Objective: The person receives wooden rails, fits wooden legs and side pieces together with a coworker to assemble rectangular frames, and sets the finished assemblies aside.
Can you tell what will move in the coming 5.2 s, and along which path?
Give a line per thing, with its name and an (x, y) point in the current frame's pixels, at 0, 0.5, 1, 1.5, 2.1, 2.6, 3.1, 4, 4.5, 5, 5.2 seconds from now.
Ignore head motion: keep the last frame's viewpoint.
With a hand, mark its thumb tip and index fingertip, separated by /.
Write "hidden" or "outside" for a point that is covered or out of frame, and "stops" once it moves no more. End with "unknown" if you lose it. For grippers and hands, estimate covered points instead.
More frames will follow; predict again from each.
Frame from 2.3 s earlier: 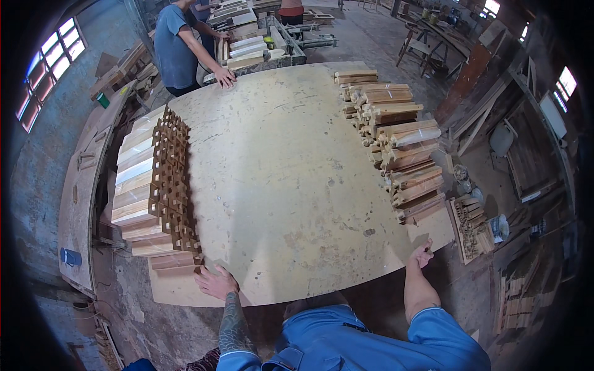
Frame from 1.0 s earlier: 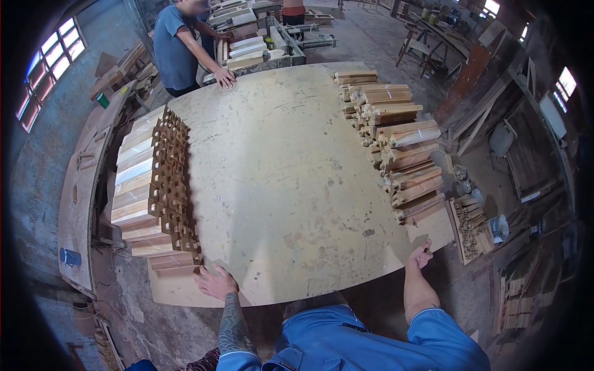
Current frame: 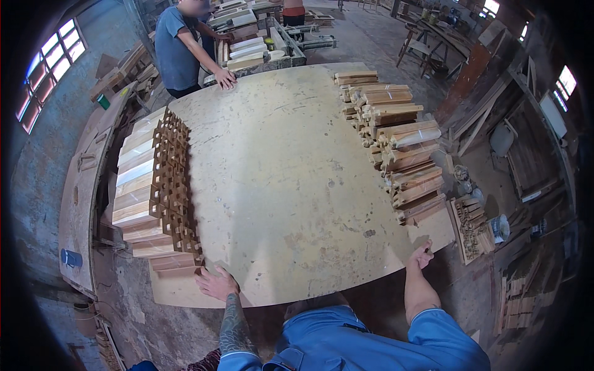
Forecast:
right hand: (428, 241)/(426, 251) (427, 240)/(427, 249) (427, 243)/(429, 247) (428, 239)/(427, 250) (429, 241)/(428, 249) (430, 234)/(428, 241) (428, 232)/(427, 239) (428, 237)/(425, 247) stops

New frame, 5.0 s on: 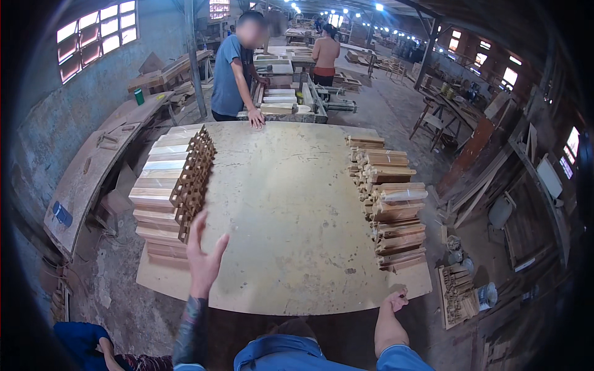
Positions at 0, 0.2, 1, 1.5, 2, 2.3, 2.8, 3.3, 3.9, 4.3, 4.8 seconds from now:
left hand: (224, 239)/(204, 216) (197, 281)/(179, 281) (182, 291)/(182, 307) stops

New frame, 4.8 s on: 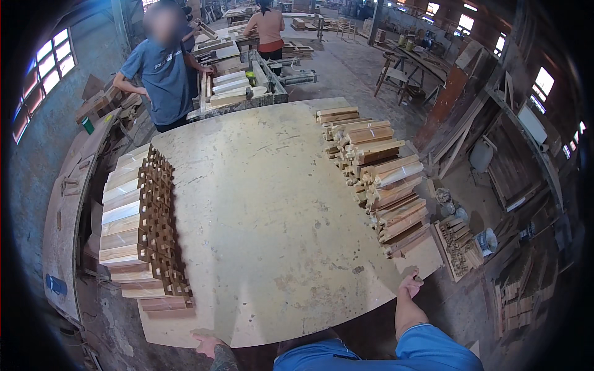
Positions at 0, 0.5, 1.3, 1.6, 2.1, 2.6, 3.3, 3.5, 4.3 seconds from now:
left hand: (191, 333)/(201, 348) (194, 330)/(200, 345) (194, 333)/(207, 347) (197, 332)/(208, 346) (195, 332)/(205, 347) (194, 333)/(203, 349) (188, 333)/(199, 346) (202, 331)/(190, 339) (271, 364)/(263, 362)
right hand: (417, 270)/(416, 281) (416, 270)/(415, 281) (421, 264)/(423, 274) (415, 261)/(419, 271) (419, 261)/(420, 273) (418, 264)/(419, 275) (415, 269)/(415, 281) (415, 269)/(413, 280) (247, 281)/(239, 271)

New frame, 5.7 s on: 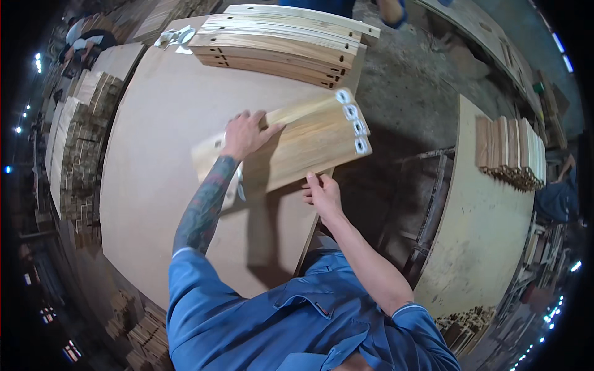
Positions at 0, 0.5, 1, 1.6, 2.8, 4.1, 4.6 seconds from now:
bunch of four mortised wooden rails: (283, 147) (320, 191) (375, 201) (459, 256) (473, 250) stops
left hand: (284, 128)/(262, 118) (290, 182)/(275, 167) (342, 202)/(334, 176) (448, 240)/(441, 232) (487, 199)/(481, 205) (506, 178)/(518, 175) (501, 192)/(509, 186)
right hand: (308, 173)/(307, 183) (314, 214)/(341, 195) (361, 216)/(380, 202) (458, 263)/(456, 260) (453, 306)/(447, 299) (447, 283)/(447, 283) (454, 259)/(453, 259)

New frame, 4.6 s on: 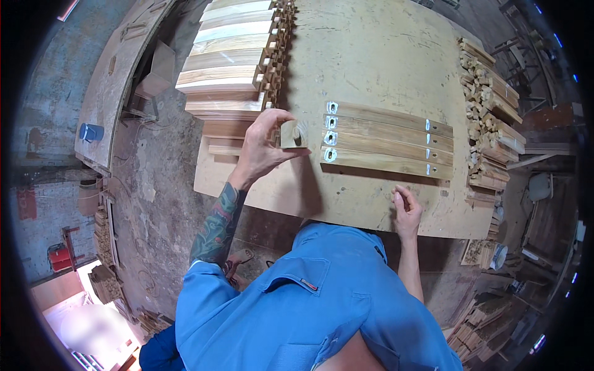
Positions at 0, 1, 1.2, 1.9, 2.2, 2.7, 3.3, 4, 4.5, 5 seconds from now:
thick wooden side piece with tenons: (292, 135) (361, 152) (367, 149) (359, 144) (349, 125) (337, 122) (321, 124) stops
pair of thin wooden slats: hidden hidden hidden hidden hidden hidden (480, 199) (483, 204) (459, 176) (448, 133)
left hand: (304, 150)/(291, 122) (298, 171)/(278, 141) (301, 173)/(292, 154) (328, 179)/(316, 142) (326, 157)/(317, 125) (322, 147)/(324, 122) (411, 195)/(414, 184) (469, 196)/(454, 200) (452, 194)/(447, 191) (430, 154)/(434, 135)
right hand: (397, 196)/(396, 188) (339, 169)/(349, 154) (345, 167)/(355, 153) (371, 151)/(363, 142) (350, 144)/(354, 128) (330, 146)/(332, 127) (467, 206)/(467, 208) (473, 217)/(473, 208) (466, 190)/(462, 180) (446, 151)/(446, 140)

